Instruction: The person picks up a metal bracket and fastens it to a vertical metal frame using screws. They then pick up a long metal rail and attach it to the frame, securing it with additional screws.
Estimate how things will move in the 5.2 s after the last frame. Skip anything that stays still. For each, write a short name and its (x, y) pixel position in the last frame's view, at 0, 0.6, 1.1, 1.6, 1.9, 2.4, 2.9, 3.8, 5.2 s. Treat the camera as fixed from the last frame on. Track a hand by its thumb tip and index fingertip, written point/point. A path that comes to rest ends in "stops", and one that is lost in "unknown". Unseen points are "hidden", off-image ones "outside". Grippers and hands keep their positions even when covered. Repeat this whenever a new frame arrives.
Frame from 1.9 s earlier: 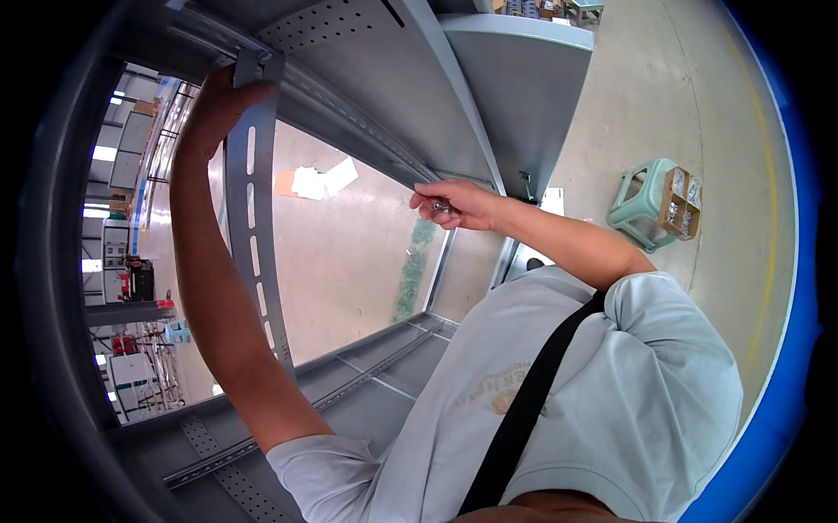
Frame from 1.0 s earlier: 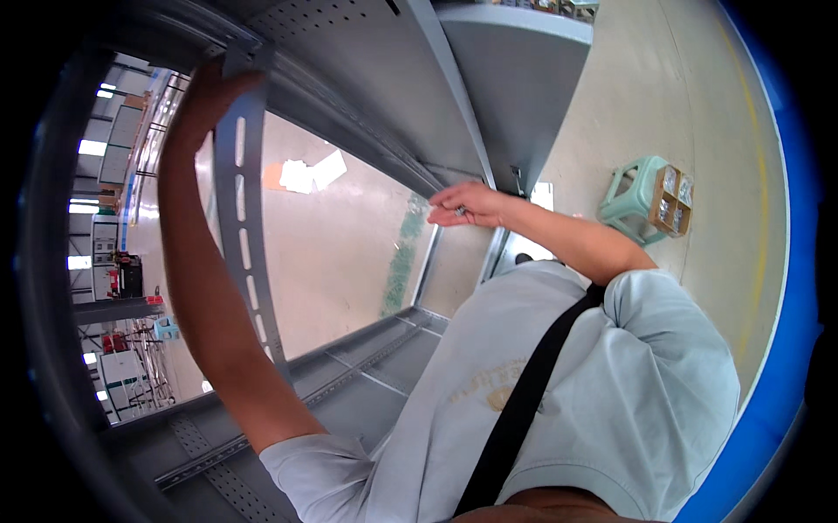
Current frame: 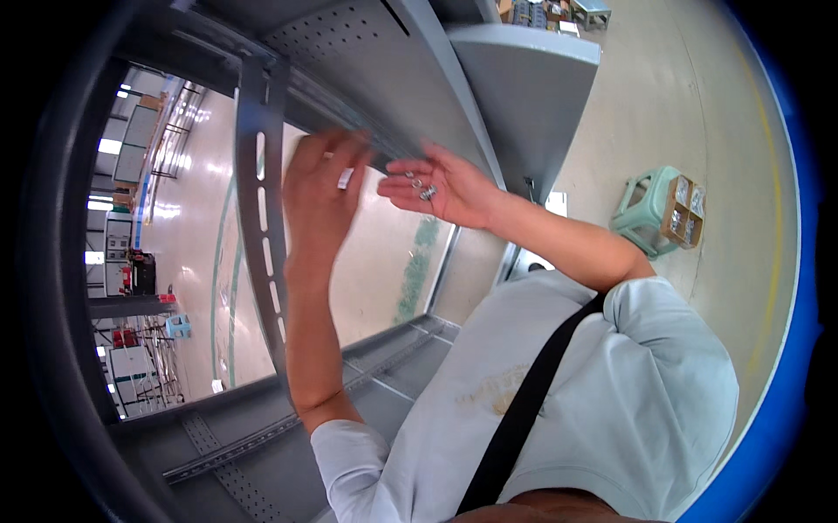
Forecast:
small silver bolts and nuts: (423, 190) (427, 221) (431, 226) (413, 199) hidden hidden hidden hidden hidden
single silver bolt with nut: (410, 175) hidden hidden (373, 177) (357, 171) (343, 160) (272, 68) hidden (269, 74)
left hand: (359, 153)/(356, 130) (411, 213)/(414, 201) (416, 225)/(422, 216) (371, 187)/(367, 179) (357, 177)/(348, 165) (337, 165)/(336, 152) (238, 77)/(240, 69) (258, 55)/(271, 59) (256, 56)/(267, 66)
right hand: (427, 143)/(395, 171) (417, 162)/(390, 200) (420, 171)/(396, 209) (385, 165)/(379, 185) (367, 158)/(366, 181) (355, 152)/(355, 165) (282, 79)/(288, 68) (283, 62)/(282, 62) (278, 64)/(286, 61)

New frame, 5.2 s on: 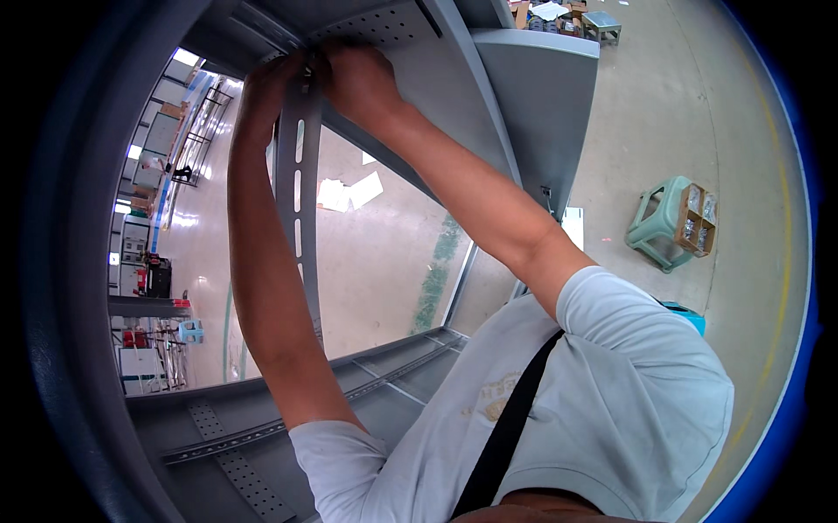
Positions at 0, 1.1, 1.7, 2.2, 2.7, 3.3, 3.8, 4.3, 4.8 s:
long slotted gray metal rail: (297, 217) (297, 217) (297, 217) (297, 217) (300, 254) (268, 265) (264, 267) (260, 249) (253, 248)
left hand: (296, 54)/(305, 66) (294, 57)/(304, 65) (294, 58)/(304, 63) (276, 76)/(271, 73) (311, 389)/(326, 352) (267, 407)/(267, 378) (255, 405)/(253, 378) (250, 403)/(246, 377) (231, 408)/(223, 374)
right hand: (317, 63)/(324, 61) (318, 81)/(322, 70) (325, 79)/(323, 56) (313, 70)/(318, 61) (315, 48)/(328, 37) (348, 10)/outside (353, 5)/outside (350, 15)/(355, 6) (320, 57)/(333, 94)

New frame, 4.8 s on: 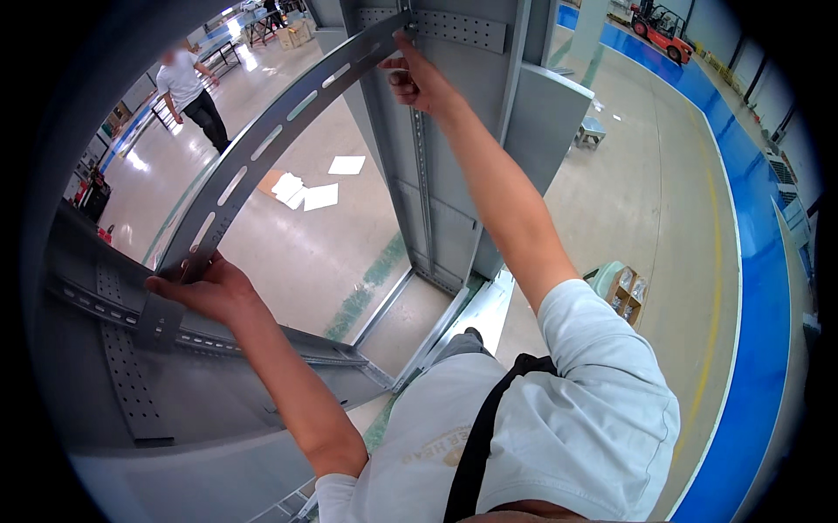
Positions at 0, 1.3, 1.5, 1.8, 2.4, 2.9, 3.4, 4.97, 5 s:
long slotted gray metal rail: (281, 124) (257, 126) (258, 103) (284, 102) (240, 145) (262, 120) (252, 131) (241, 126) (240, 119)
left hand: (148, 285)/(156, 249) (119, 309)/(111, 243) (95, 259)/(102, 212) (133, 250)/(141, 207) (136, 254)/(147, 208) (128, 262)/(155, 244) (142, 263)/(163, 233) (124, 283)/(143, 250) (121, 284)/(139, 252)
right hand: (399, 36)/(387, 68) (403, 32)/(386, 55) (404, 31)/(384, 55) (398, 34)/(381, 60) (406, 41)/(389, 63) (465, 306)/(469, 316) (504, 353)/(505, 365) (534, 419)/(530, 428) (533, 419)/(529, 428)

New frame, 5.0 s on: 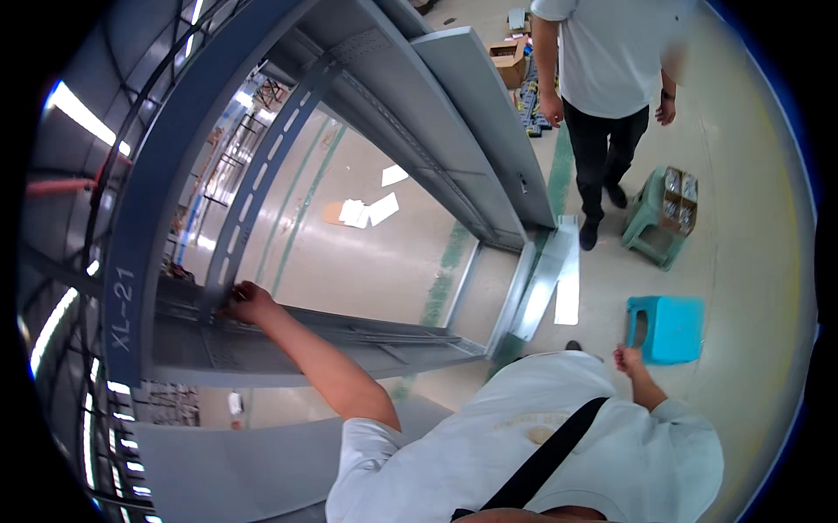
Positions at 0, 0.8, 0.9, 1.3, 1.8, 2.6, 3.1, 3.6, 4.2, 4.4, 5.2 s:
long slotted gray metal rail: (261, 180) (262, 176) (260, 178) (260, 190) (259, 198) (263, 206) (269, 198) (280, 190) (277, 191) (273, 195) (270, 204)
small silver bolts and nuts: hidden hidden hidden hidden (492, 283) (284, 260) (268, 270) (277, 271) (311, 248) (301, 247) (279, 260)
left hand: (216, 318)/(225, 294) (216, 320)/(223, 294) (216, 320)/(224, 295) (217, 324)/(231, 304) (233, 311)/(237, 298) (253, 284)/(254, 281) (263, 274)/(260, 272) (267, 277)/(266, 273) (263, 268)/(263, 268) (265, 269)/(263, 266) (275, 266)/(274, 262)
right hand: (618, 342)/(616, 353) (603, 342)/(602, 344) (602, 342)/(599, 342) (595, 332)/(590, 331) (498, 288)/(482, 279) (287, 253)/(287, 256) (268, 256)/(270, 265) (274, 258)/(277, 266) (311, 234)/(308, 244) (302, 233)/(302, 243) (276, 246)/(283, 258)

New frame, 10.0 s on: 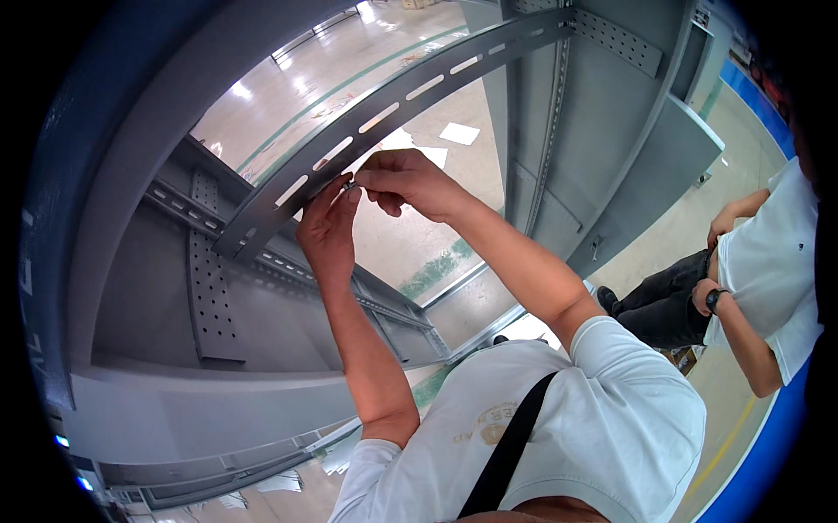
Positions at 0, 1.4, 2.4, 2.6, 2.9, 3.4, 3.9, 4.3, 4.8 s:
long slotted gray metal rail: (397, 103) (393, 105) (417, 82) (416, 82) (424, 79) (410, 111) (371, 121) (388, 112) (388, 122)
left hand: (354, 192)/(346, 175) (336, 195)/(332, 181) (324, 190)/(328, 179) (318, 188)/(318, 178) (319, 183)/(323, 173) (329, 170)/(335, 157) (324, 159)/(338, 150) stops
right hand: (363, 173)/(366, 189) (353, 179)/(349, 187) (346, 190)/(342, 183) (340, 179)/(344, 188) (344, 180)/(344, 181) (379, 173)/(369, 172) (311, 146)/(271, 150) (303, 140)/(260, 149) (307, 140)/(269, 146)

